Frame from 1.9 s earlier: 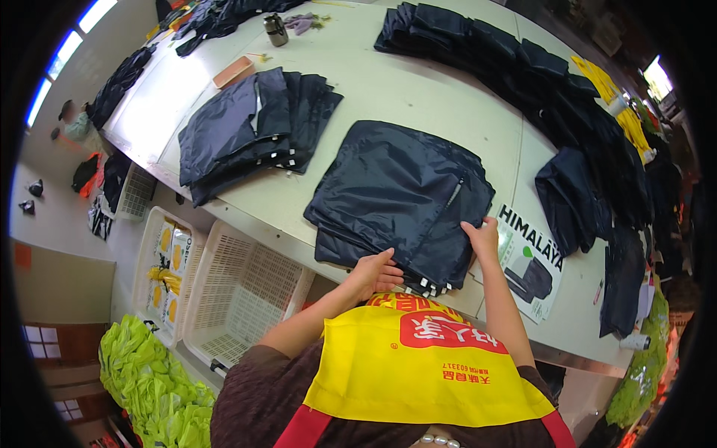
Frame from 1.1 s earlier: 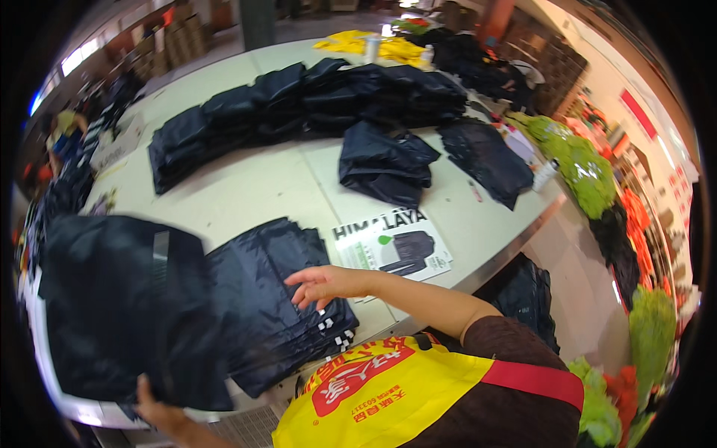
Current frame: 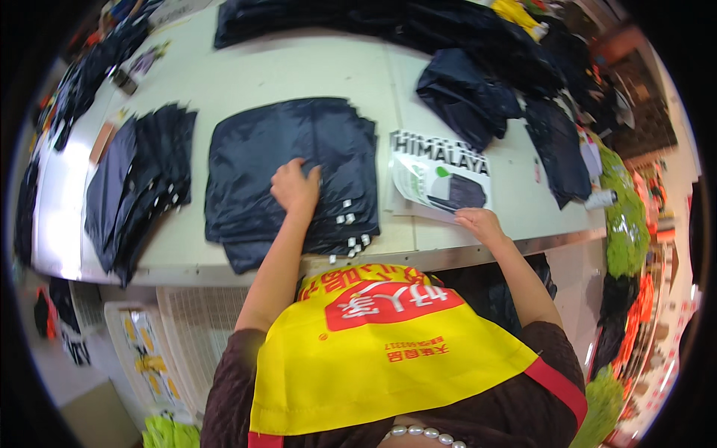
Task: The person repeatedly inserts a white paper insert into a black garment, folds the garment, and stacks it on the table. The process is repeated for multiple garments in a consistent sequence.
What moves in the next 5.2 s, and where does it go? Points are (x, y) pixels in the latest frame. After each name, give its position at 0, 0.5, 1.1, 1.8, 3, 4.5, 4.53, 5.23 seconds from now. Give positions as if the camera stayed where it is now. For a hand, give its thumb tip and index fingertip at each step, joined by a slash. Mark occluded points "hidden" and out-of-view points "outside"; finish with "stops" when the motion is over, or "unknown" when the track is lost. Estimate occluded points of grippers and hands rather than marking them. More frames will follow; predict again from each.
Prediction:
dark navy folded garment: (289, 166) (294, 165) (281, 167) (282, 169) (298, 173) (136, 130) (131, 126) (127, 182)
white HIMALAYA paper insert: (440, 174) (469, 113) (398, 188) (378, 206) (347, 172) hidden hidden hidden
white HIMALAYA paper insert: hidden (442, 174) (442, 174) (442, 174) (442, 174) (442, 174) (442, 174) (449, 153)
left hand: (315, 169)/(300, 162) (298, 172)/(295, 172) (316, 187)/(310, 185) (334, 205)/(331, 203) (336, 194)/(339, 171) (151, 165)/(147, 153) (133, 166)/(130, 158) (303, 174)/(291, 164)
right hand: (459, 219)/(459, 217) (492, 148)/(493, 151) (429, 155)/(433, 159) (362, 156)/(367, 158) (358, 198)/(348, 187) (391, 180)/(379, 171) (404, 187)/(398, 170) (486, 192)/(485, 189)

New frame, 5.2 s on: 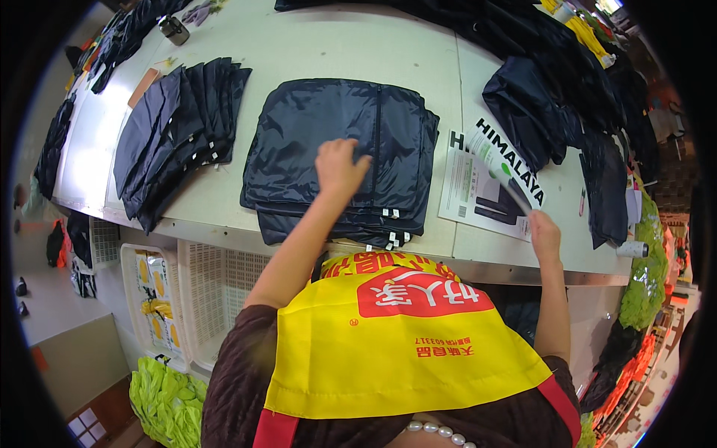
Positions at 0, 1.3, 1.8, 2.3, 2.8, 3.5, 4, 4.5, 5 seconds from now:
dark navy folded garment: (339, 143) (341, 152) (352, 150) (350, 151) (353, 152) (353, 155) (256, 91) (179, 117) (175, 122)
dark navy folded garment: hidden hidden hidden hidden hidden hidden (372, 150) (372, 150) (358, 144)
white HIMALAYA paper insert: (506, 168) (406, 191) (404, 169) (413, 156) (411, 152) hidden hidden hidden hidden
white HIMALAYA paper insert: (479, 193) (479, 193) (479, 193) (479, 193) (479, 193) (479, 193) (479, 193) (495, 189) (492, 197)
left hand: (358, 155)/(348, 142) (383, 179)/(379, 176) (387, 178)/(385, 173) (398, 195)/(406, 167) (370, 189)/(371, 197) (380, 210)/(385, 223) (233, 132)/(234, 125) (163, 133)/(164, 133) (367, 152)/(360, 141)
right hand: (533, 218)/(532, 215) (431, 136)/(426, 139) (418, 156)/(413, 161) (442, 187)/(438, 182) (424, 167)/(428, 172) (434, 131)/(430, 132) (474, 179)/(470, 169) (509, 239)/(510, 220) (518, 238)/(518, 233)

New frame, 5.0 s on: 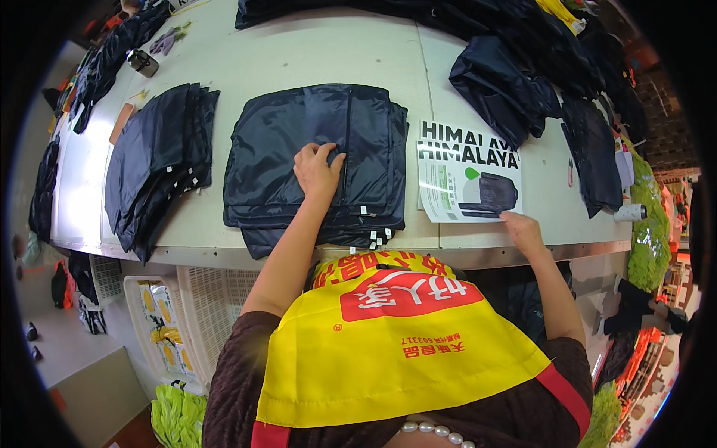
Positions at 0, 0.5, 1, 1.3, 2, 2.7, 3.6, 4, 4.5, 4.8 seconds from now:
dark navy folded garment: (316, 151) (314, 154) (306, 162) (304, 158) (322, 175) (326, 171) (336, 175) (323, 167) (142, 120) (154, 151)
white HIMALAYA paper insert: (468, 181) (436, 153) (400, 183) (406, 179) (389, 181) (366, 178) (382, 165) (384, 110) hidden hidden
white HIMALAYA paper insert: (459, 131) (459, 131) (459, 131) (459, 131) (459, 131) (459, 131) (459, 131) (459, 131) (459, 131) (473, 169)
left hand: (340, 156)/(332, 147) (326, 148)/(323, 147) (342, 157)/(340, 156) (334, 160)/(331, 159) (357, 178)/(355, 175) (357, 181)/(358, 163) (350, 212)/(355, 214) (312, 215)/(345, 215) (152, 152)/(152, 148) (143, 174)/(147, 179)
right hand: (507, 219)/(506, 214) (492, 153)/(492, 157) (423, 150)/(426, 151) (431, 139)/(430, 141) (403, 159)/(401, 158) (361, 180)/(355, 172) (405, 173)/(422, 161) (400, 158)/(384, 159) (484, 217)/(488, 176) (506, 219)/(504, 202)

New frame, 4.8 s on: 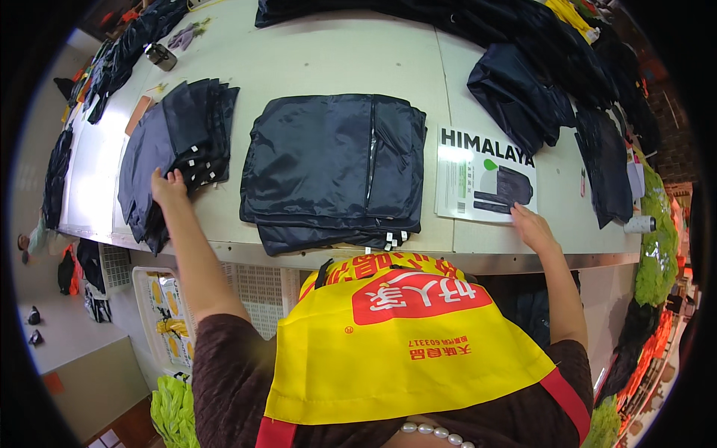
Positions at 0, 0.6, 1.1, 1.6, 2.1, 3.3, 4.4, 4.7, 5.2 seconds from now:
dark navy folded garment: (333, 159) (333, 160) (319, 158) (326, 167) (335, 175) (346, 179) (172, 148) stops
white HIMALAYA paper insert: (486, 176) (517, 117) (427, 182) (396, 192) (390, 172) (399, 182) (183, 129) stops
white HIMALAYA paper insert: hidden (492, 178) (492, 178) (492, 178) (492, 178) (492, 178) (492, 178) (485, 172) (516, 132)
left hand: (156, 168)/(160, 172) (355, 159)/(348, 155) (356, 153)/(352, 153) (367, 174)/(362, 172) (371, 175)/(369, 170) (334, 219)/(359, 228) (374, 192)/(362, 174) (360, 184)/(356, 175) (348, 171)/(345, 170)
right hand: (517, 226)/(516, 209) (553, 163)/(550, 162) (465, 166)/(467, 167) (391, 136)/(396, 134) (403, 142)/(395, 147) (419, 186)/(410, 175) (514, 219)/(515, 198) (516, 223)/(513, 211) (561, 167)/(560, 163)

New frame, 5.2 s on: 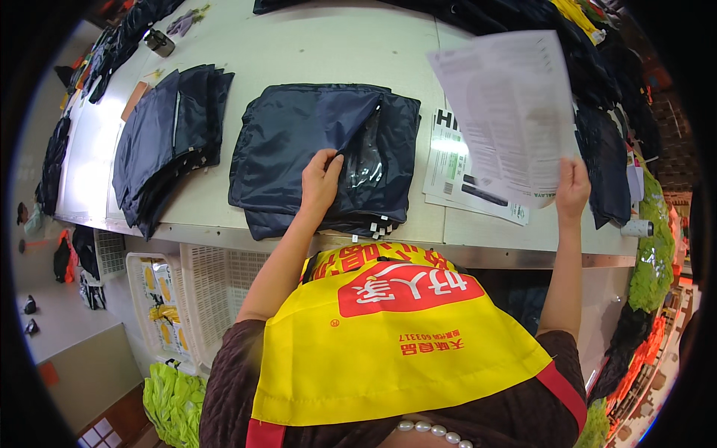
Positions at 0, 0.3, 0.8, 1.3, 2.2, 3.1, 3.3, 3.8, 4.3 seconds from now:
dark navy folded garment: (323, 151) (310, 151) (319, 147) (315, 152) (329, 153) (326, 160) (322, 156) (324, 161) (232, 97)
white HIMALAYA paper insert: (510, 118) (436, 167) (407, 184) (389, 181) (376, 160) (368, 144) (366, 158) (367, 175) (260, 91)
left hand: (339, 158)/(337, 157) (339, 153)/(336, 152) (359, 170)/(355, 164) (356, 173)/(353, 167) (376, 179)/(378, 151) (377, 174)/(374, 145) (368, 168)/(368, 146) (323, 206)/(350, 228) (225, 164)/(220, 137)
right hand: (558, 161)/(557, 158) (495, 154)/(495, 159) (418, 136)/(424, 143) (427, 154)/(423, 156) (392, 174)/(403, 161) (403, 152)/(409, 155) (391, 156)/(409, 137) (392, 163)/(396, 157) (461, 202)/(468, 166)

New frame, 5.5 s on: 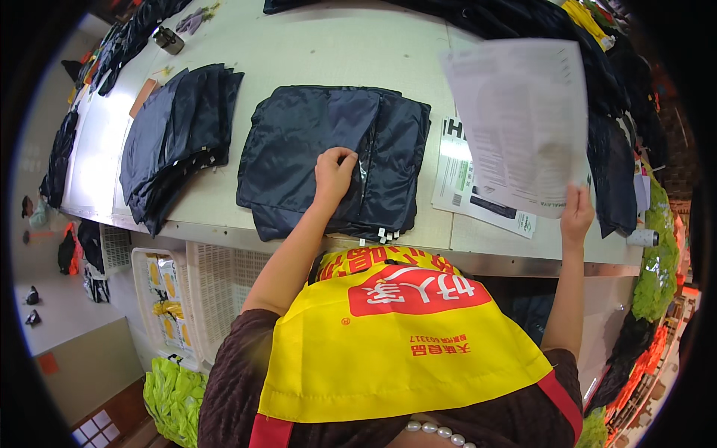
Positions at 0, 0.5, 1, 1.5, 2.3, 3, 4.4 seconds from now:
dark navy folded garment: (334, 155) (320, 155) (331, 159) (334, 157) (335, 159) (356, 159) (177, 127)
white HIMALAYA paper insert: (521, 125) (431, 187) (403, 175) (391, 161) (398, 144) hidden hidden
left hand: (354, 157)/(351, 154) (362, 156)/(361, 156) (373, 168)/(369, 167) (373, 163)/(373, 155) (388, 180)/(389, 158) (375, 223)/(364, 224) (134, 165)/(139, 160)
right hand: (560, 190)/(560, 185) (474, 167)/(476, 172) (423, 119)/(424, 124) (396, 136)/(389, 139) (439, 144)/(438, 121) (429, 118)/(428, 129) (528, 236)/(529, 212)

